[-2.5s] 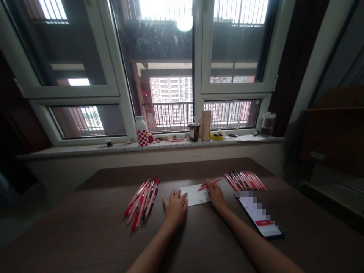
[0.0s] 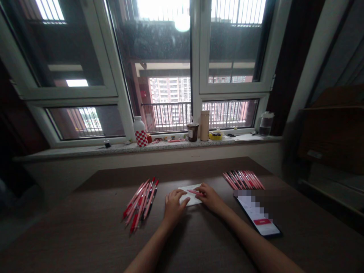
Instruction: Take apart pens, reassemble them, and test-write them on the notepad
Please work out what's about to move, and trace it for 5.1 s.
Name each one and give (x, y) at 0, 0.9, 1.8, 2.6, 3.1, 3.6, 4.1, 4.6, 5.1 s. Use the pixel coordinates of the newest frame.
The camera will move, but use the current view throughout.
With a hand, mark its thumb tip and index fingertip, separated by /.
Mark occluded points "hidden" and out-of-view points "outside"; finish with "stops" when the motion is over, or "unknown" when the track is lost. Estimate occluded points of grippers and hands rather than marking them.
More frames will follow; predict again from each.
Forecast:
red pen: (196, 193) (191, 197) (191, 195) (206, 182) (219, 180) (221, 180) (223, 176) (226, 176) (226, 175)
left hand: (188, 198)/(188, 194) (184, 196)/(186, 196) (182, 194)/(183, 192) (197, 181)/(199, 181) (211, 178)/(211, 174) (211, 184)/(211, 183) stops
right hand: (196, 196)/(193, 192) (196, 200)/(192, 196) (201, 197)/(194, 195) (213, 186)/(208, 185) (226, 187)/(222, 185) (226, 189)/(221, 189) (228, 184)/(224, 184) (232, 183)/(228, 183) (234, 183)/(229, 184)

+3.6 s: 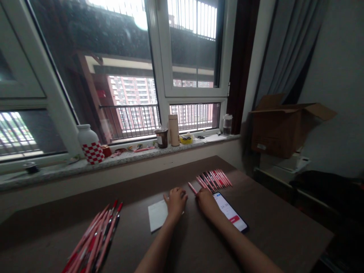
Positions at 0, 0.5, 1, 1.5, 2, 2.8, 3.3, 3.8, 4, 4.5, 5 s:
red pen: (193, 190) (196, 184) (198, 184) (199, 183) (199, 190) stops
pen with black grip: (111, 237) (111, 237) (111, 237) (111, 237) (111, 237) (111, 237) (111, 237) (111, 237) (111, 237) (111, 237) (112, 230)
left hand: (185, 195)/(186, 193) (185, 195)/(187, 193) (185, 195)/(187, 194) (185, 195)/(187, 193) (179, 188)/(181, 187) (161, 210)/(163, 207) (154, 225)/(158, 217) (141, 225)/(140, 221) (135, 226)/(129, 225) (135, 225)/(127, 223) (136, 226)/(129, 222)
right hand: (200, 196)/(196, 197) (202, 191)/(198, 191) (205, 188)/(202, 188) (207, 188)/(203, 189) (194, 192)/(192, 190) (180, 213)/(177, 209) stops

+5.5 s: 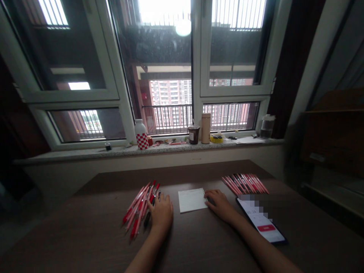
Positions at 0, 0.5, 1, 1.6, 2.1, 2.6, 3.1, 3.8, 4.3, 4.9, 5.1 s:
pen with black grip: (158, 198) (166, 196) (173, 196) (193, 203) (194, 203) stops
left hand: (169, 201)/(169, 198) (170, 202)/(169, 196) (168, 202)/(173, 194) (187, 206)/(191, 200) (189, 206)/(192, 205) (189, 206)/(192, 204) (186, 204)/(191, 205) (189, 203)/(191, 203) (190, 204)/(190, 201) (190, 204)/(191, 205) (190, 203)/(191, 205)

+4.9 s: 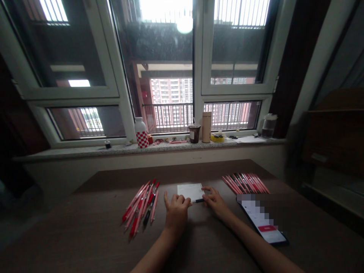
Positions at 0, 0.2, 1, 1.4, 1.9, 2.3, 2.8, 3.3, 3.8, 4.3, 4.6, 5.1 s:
right hand: (203, 195)/(205, 207) (203, 195)/(205, 207) (205, 189)/(205, 201) (206, 189)/(209, 202) (204, 190)/(205, 203) (203, 191)/(203, 199) (203, 193)/(202, 195) (204, 194)/(203, 197) (204, 194)/(203, 200) (204, 193)/(202, 200) (203, 197)/(201, 197) (204, 196)/(202, 196)

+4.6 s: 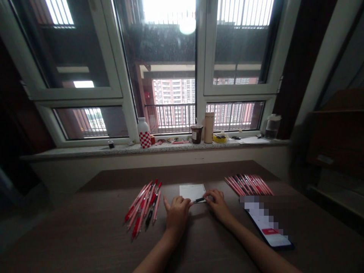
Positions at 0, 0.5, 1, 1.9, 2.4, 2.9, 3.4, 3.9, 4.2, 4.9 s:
right hand: (205, 197)/(203, 197) (207, 197)/(204, 196) (211, 195)/(208, 193) (209, 202)/(205, 201) (209, 200)/(206, 199) (209, 200)/(207, 196) (206, 201)/(204, 200) (209, 199)/(206, 199) (209, 200)/(208, 200) (208, 203)/(209, 204)

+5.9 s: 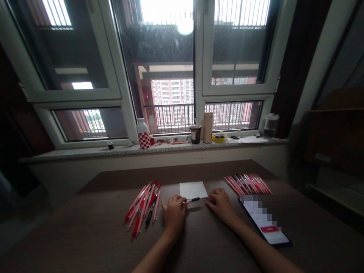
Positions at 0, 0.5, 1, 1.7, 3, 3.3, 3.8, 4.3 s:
left hand: (186, 202)/(188, 203) (187, 203)/(189, 203) (185, 202)/(188, 202) (185, 203)/(189, 201) (182, 201)/(185, 199) (180, 200)/(182, 197) (182, 201)/(185, 200) (183, 202)/(185, 202)

